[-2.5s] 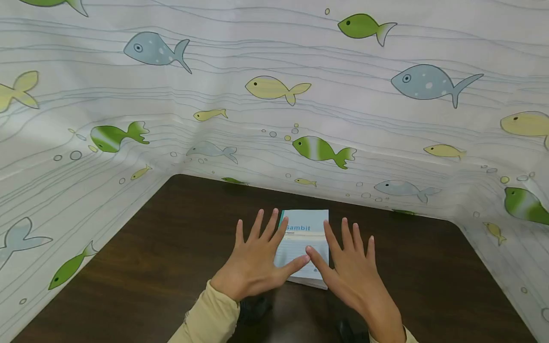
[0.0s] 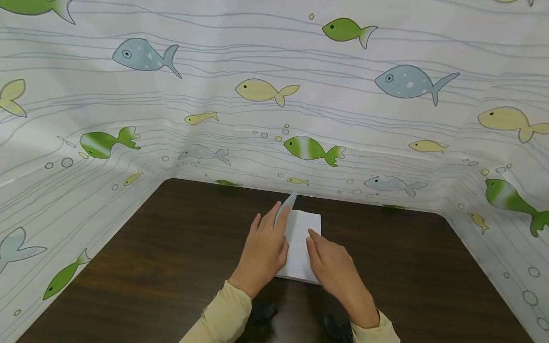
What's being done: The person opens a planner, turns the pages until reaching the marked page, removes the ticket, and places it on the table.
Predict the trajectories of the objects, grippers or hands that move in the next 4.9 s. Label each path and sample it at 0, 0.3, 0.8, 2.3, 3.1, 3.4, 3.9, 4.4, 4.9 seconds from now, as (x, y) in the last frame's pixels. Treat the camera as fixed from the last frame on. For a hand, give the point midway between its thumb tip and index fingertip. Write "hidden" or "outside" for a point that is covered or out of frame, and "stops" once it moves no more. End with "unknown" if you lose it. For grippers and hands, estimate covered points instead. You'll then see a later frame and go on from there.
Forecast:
light blue notebook with lined pages: (296, 240) (278, 237) (271, 237) (271, 242) stops
left hand: (281, 224) (255, 227) (283, 252) (287, 265) (283, 259) (284, 263) (277, 263) (261, 253) (254, 249)
right hand: (302, 241) (298, 271) (300, 266) (309, 250) (312, 250) (310, 250) (309, 251) (311, 250) (307, 254)

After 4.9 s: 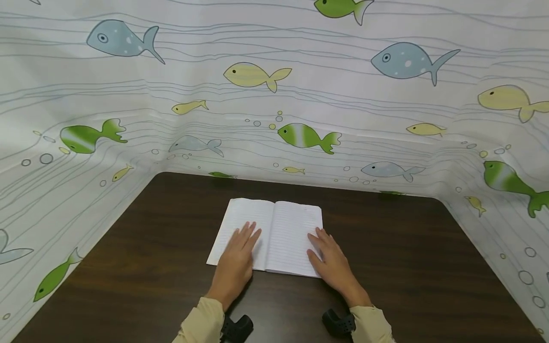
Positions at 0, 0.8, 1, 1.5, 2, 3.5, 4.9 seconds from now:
left hand: (250, 242) (273, 263) (272, 262) (273, 261) (271, 260) (252, 240) (277, 264)
right hand: (305, 245) (311, 241) (311, 241) (312, 241) (310, 242) (315, 239) (310, 240)

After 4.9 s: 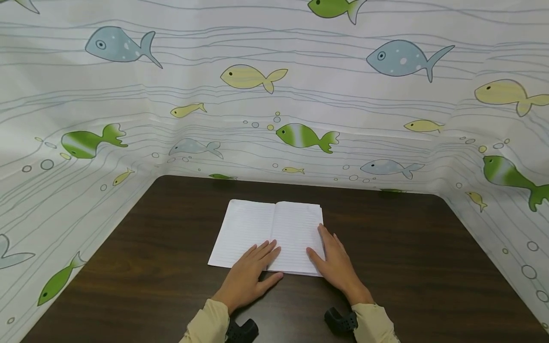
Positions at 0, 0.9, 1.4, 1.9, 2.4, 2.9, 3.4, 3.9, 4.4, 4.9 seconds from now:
left hand: (277, 264) (271, 255) (270, 254) (266, 250) (246, 240) (275, 262) (278, 265) (277, 264) (276, 264) (271, 257)

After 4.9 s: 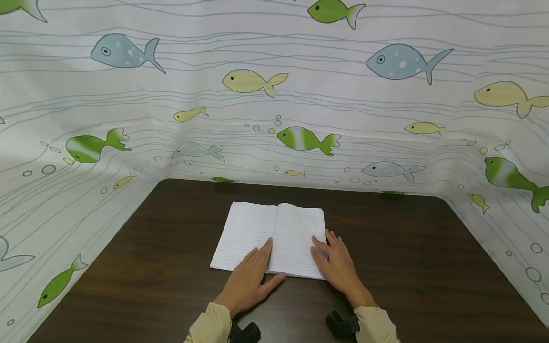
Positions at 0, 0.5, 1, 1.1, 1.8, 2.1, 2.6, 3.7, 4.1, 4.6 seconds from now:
yellow paper ticket: hidden hidden hidden hidden (290, 239) (290, 239) (290, 239) (299, 245) (300, 248) (300, 254)
left hand: (273, 259) (272, 258) (265, 252) (263, 250) (273, 255) (277, 265) (277, 265) (283, 272) (287, 276) (288, 279)
right hand: (308, 245) (306, 247) (317, 235) (320, 234) (318, 237) (318, 238) (316, 240) (311, 245) (308, 248) (305, 252)

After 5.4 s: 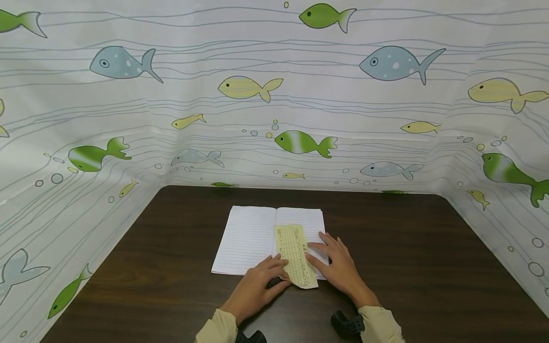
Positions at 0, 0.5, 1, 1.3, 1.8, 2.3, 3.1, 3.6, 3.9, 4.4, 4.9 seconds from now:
yellow paper ticket: (295, 255) (294, 249) (296, 251) (299, 252) (317, 244) (344, 238) (357, 245) (361, 242) (370, 242) (371, 242) (375, 244)
left hand: (285, 286) (279, 264) (284, 280) (286, 284) (286, 282) (286, 283) (282, 267) (283, 270) (282, 269) (280, 266) (284, 271)
right hand: (303, 253) (308, 259) (305, 261) (309, 258) (327, 249) (356, 246) (374, 245) (363, 244) (373, 243) (373, 237) (309, 248)

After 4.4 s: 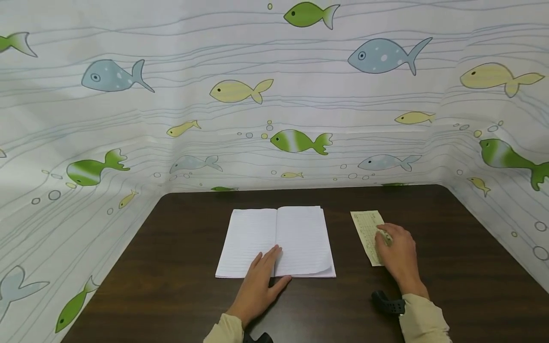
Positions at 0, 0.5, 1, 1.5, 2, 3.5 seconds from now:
light blue notebook with lined pages: (276, 241) (276, 241) (276, 241) (275, 242) (275, 242) (298, 243)
left hand: (282, 266) (285, 270) (264, 259) (221, 249) (218, 239) (289, 270)
right hand: (374, 231) (310, 246) (309, 256) (311, 257) (310, 257) (307, 252)

